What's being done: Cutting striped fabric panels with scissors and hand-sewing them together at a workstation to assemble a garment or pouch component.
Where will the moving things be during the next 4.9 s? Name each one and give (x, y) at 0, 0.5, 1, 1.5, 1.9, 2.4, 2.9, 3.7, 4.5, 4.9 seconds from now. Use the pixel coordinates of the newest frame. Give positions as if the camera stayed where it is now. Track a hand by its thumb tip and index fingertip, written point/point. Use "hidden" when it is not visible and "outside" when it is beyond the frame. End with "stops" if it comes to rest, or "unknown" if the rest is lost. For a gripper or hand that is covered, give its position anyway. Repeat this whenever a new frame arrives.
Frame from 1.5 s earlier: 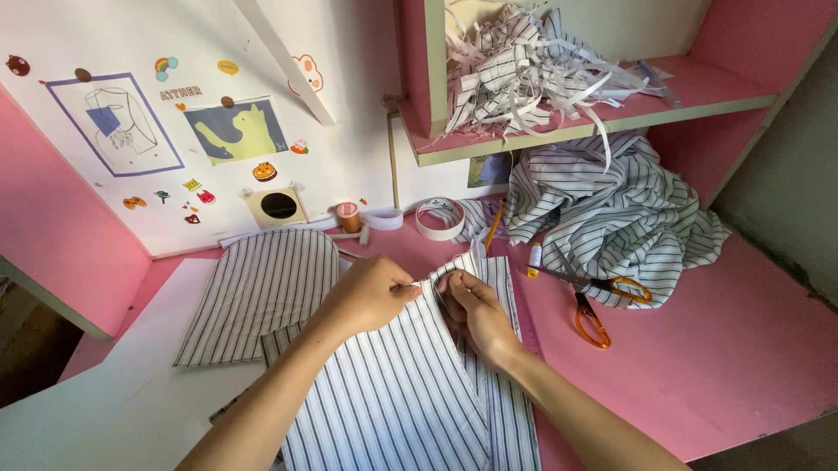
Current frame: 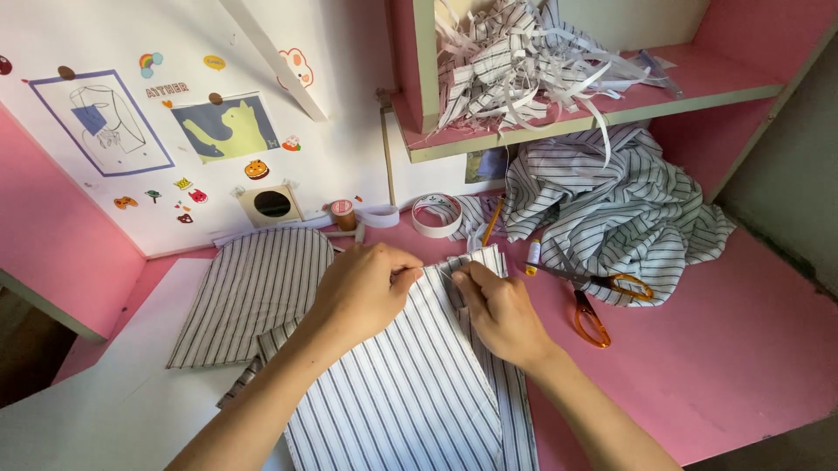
large striped fabric panel: (395, 390) (394, 400) (410, 424) (427, 437) (426, 430) (426, 433) (421, 436) (419, 428) (422, 418) (425, 422)
long striped fabric strip: (278, 343) (270, 352) (421, 278) (313, 367) (312, 365) (305, 372) (298, 372) (306, 371) (316, 368) (319, 362)
sewing needle with white thread: hidden (450, 282) (440, 304) (447, 315) (440, 316) hidden hidden (416, 337) (431, 323) (454, 299)
left hand: (413, 272)/(419, 281) (391, 287)/(394, 300) (415, 317)/(420, 316) (415, 357)/(412, 336) (411, 351)/(405, 348) (407, 350)/(392, 356) (400, 358)/(389, 356) (400, 356)/(399, 348) (414, 342)/(415, 329) (414, 340)/(419, 328)
right hand: (460, 275)/(462, 295) (468, 271)/(470, 313) (464, 256)/(460, 296) (458, 277)/(458, 311) (451, 275)/(451, 307) (443, 291)/(454, 320) (446, 290)/(461, 319) (454, 278)/(451, 312) (443, 284)/(453, 316) (465, 265)/(469, 309)

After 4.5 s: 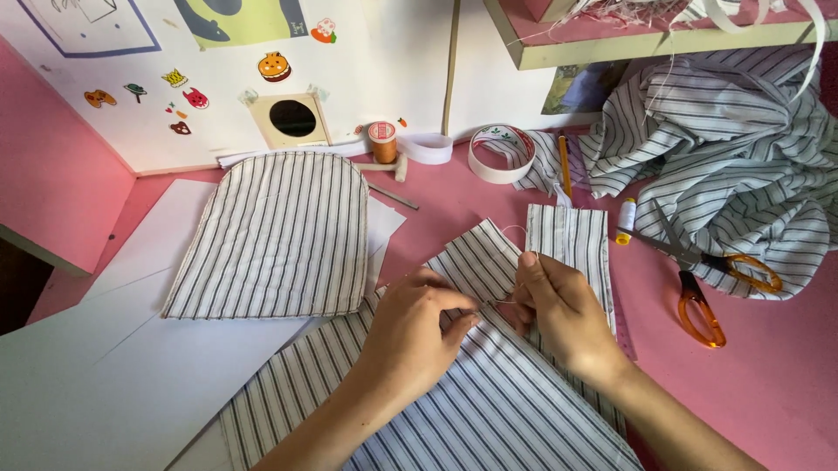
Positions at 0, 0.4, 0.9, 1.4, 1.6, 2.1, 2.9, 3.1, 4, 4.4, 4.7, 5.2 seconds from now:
large striped fabric panel: (478, 413) (481, 419) (480, 426) (482, 435) (487, 436) (485, 430) (479, 435) (479, 435) (479, 435) (481, 437) (485, 435) (483, 429)
sewing needle with white thread: (503, 302) (538, 275) (583, 239) (629, 202) (578, 213) (498, 297) (509, 269) (508, 262) (474, 282) (590, 220) (536, 248) (502, 307)
left hand: (475, 322)/(476, 306) (474, 320)/(482, 306) (473, 320)/(481, 310) (482, 325)/(478, 320) (487, 332)/(486, 332) (477, 319)/(475, 287) (451, 315)/(452, 287) (452, 297)/(451, 288) (449, 284)/(452, 290) (473, 315)/(468, 318) (476, 322)/(473, 324) (483, 326)/(476, 323)
right hand: (525, 254)/(532, 297) (569, 235)/(562, 293) (693, 185)/(648, 228) (619, 219)/(609, 236) (579, 235)/(558, 219) (512, 285)/(491, 278) (523, 275)/(503, 264) (520, 272)/(508, 261) (493, 291)/(476, 282) (597, 233)/(586, 230) (547, 252)/(540, 250) (511, 316)/(509, 310)

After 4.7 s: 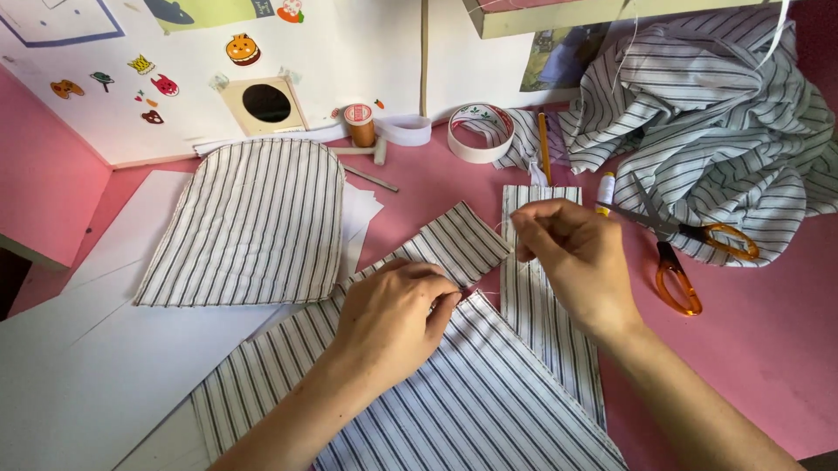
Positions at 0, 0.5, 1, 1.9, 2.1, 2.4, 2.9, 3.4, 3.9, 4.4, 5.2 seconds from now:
sewing needle with white thread: (509, 220) (479, 280) (469, 284) (466, 286) (465, 285) (465, 285) (461, 285) (461, 278) (454, 277) (479, 248) (470, 249)
left hand: (454, 295)/(452, 298) (460, 299)/(455, 298) (459, 295)/(452, 294) (458, 295)/(453, 293) (457, 294)/(453, 292) (456, 294)/(452, 291) (452, 298)/(451, 291) (450, 292)/(453, 282) (446, 290)/(446, 282) (449, 301)/(455, 293) (417, 291)/(428, 284)
right hand: (521, 223)/(514, 221) (488, 288)/(486, 283) (482, 291)/(484, 291) (481, 294)/(481, 293) (486, 295)/(483, 294) (484, 294)/(481, 291) (480, 287)/(469, 284) (479, 278)/(468, 272) (465, 274)/(457, 273) (494, 236)/(483, 242) (480, 238)/(468, 244)

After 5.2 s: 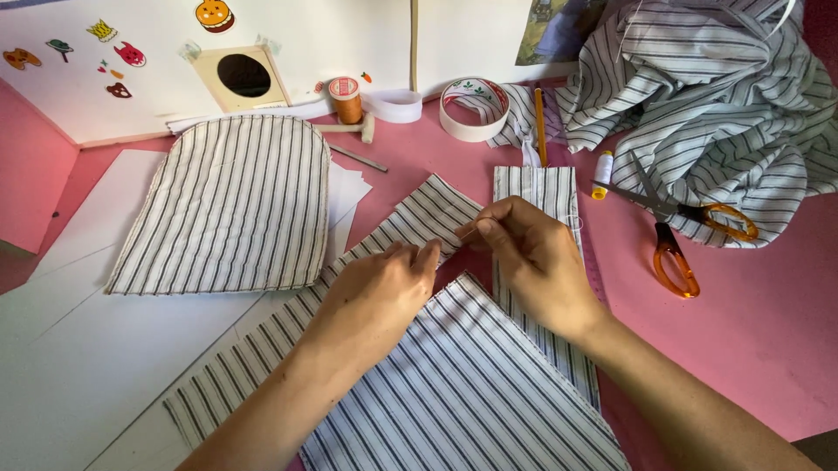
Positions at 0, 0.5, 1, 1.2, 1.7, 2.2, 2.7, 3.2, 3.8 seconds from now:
long striped fabric strip: (314, 305) (327, 317) (351, 341) (351, 339) (352, 342) (352, 343) (351, 347) (314, 304) (302, 280)
sewing needle with white thread: (466, 232) (460, 235) (461, 234) (461, 231) (461, 232) (462, 233) (461, 232) (557, 164) hidden
left hand: (409, 275)/(421, 269) (413, 256)/(433, 253) (424, 267)/(437, 264) (427, 267)/(438, 263) (432, 266)/(438, 265) (431, 266)/(439, 261) (427, 260)/(440, 253) (381, 226)/(404, 202) (347, 185)/(359, 159)
right hand: (477, 219)/(463, 226) (476, 224)/(466, 229) (475, 233)/(469, 241) (477, 229)/(471, 240) (478, 230)/(470, 242) (480, 230)/(471, 240) (476, 232)/(468, 239) (566, 159)/(563, 168) (589, 164)/(581, 171)

